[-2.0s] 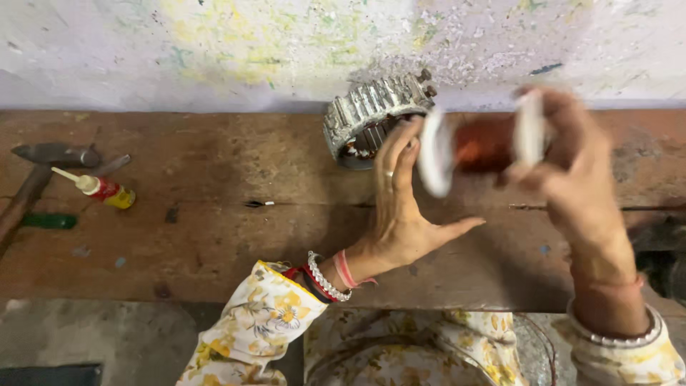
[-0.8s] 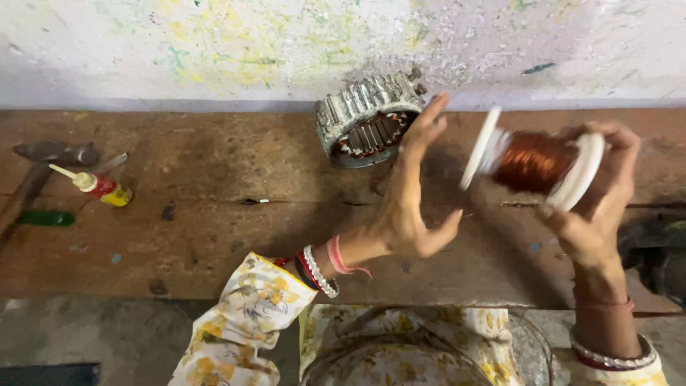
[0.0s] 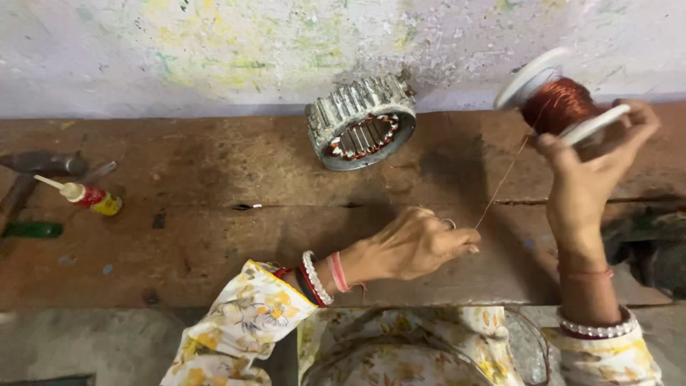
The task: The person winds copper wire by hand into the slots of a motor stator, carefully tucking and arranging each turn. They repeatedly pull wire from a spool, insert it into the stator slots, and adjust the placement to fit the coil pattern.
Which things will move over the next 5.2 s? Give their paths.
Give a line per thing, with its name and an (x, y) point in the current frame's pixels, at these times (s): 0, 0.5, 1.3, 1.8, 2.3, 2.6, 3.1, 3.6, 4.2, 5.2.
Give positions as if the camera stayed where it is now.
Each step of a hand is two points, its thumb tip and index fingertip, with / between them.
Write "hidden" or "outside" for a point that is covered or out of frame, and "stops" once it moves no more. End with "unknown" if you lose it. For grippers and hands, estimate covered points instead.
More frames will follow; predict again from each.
white spool of copper wire: (558, 104) (568, 205) (548, 219) (572, 124) (546, 163) (549, 133) (525, 202) (519, 144) (558, 219) (508, 180)
left hand: (469, 251)/(469, 241) (445, 193)/(439, 193) (453, 205)/(449, 203) (464, 223)/(460, 218) (457, 205)/(448, 204) (468, 230)/(461, 225) (442, 212)/(434, 208) (453, 216)/(453, 212) (446, 209)/(438, 205) (432, 172)/(421, 169)
right hand: (549, 145)/(614, 112) (624, 187)/(531, 163) (599, 211)/(524, 176) (636, 141)/(561, 125) (548, 181)/(568, 128) (603, 143)/(548, 133) (532, 214)/(528, 151) (573, 140)/(536, 142) (598, 210)/(535, 179) (438, 193)/(434, 164)

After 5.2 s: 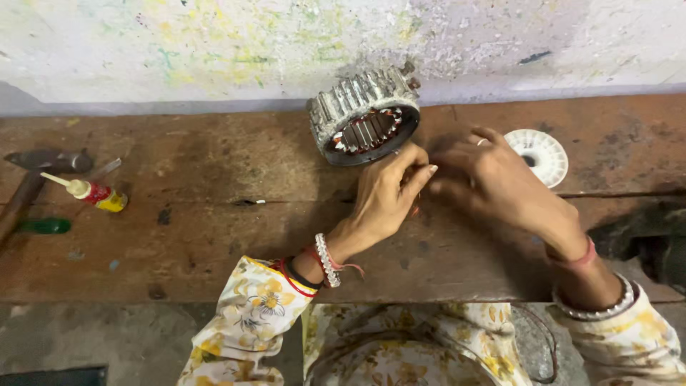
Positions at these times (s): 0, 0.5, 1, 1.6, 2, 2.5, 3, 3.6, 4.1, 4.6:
white spool of copper wire: (523, 166) (523, 166) (523, 166) (495, 168) (533, 146) (527, 143) stops
small coil of copper wire: (415, 206) (414, 203) (418, 230) (403, 215) (456, 164) (457, 166) (489, 115) (456, 145) (400, 140) (394, 136)
left hand: (433, 167)/(422, 164) (407, 177)/(402, 176) (432, 193)/(431, 185) (415, 166)/(415, 167) (419, 178)/(422, 176) (401, 159)/(404, 166) (389, 189)/(387, 190) (432, 187)/(423, 127) (403, 158)/(411, 156) (400, 156)/(408, 155)
right hand: (440, 188)/(435, 159) (466, 118)/(467, 117) (433, 150)/(425, 139) (488, 181)/(468, 147) (501, 147)/(487, 134) (461, 162)/(450, 149) (502, 100)/(497, 80) (468, 123)/(456, 114) (443, 160)/(434, 149) (411, 180)/(408, 160)

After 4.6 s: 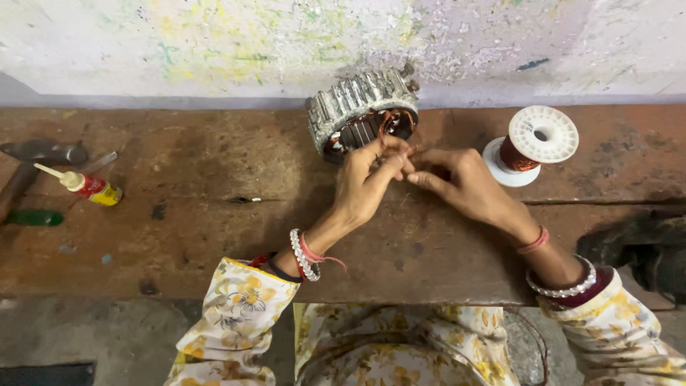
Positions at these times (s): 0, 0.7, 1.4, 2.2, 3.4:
small coil of copper wire: (394, 135) (329, 133) (341, 136) hidden hidden
left hand: (400, 156)/(407, 155) (315, 119)/(325, 111) (313, 127)/(336, 140) (416, 178)/(420, 178) (387, 139)/(407, 170)
right hand: (410, 180)/(408, 160) (413, 187)/(410, 179) (450, 173)/(429, 154) (435, 170)/(431, 163) (438, 157)/(454, 178)

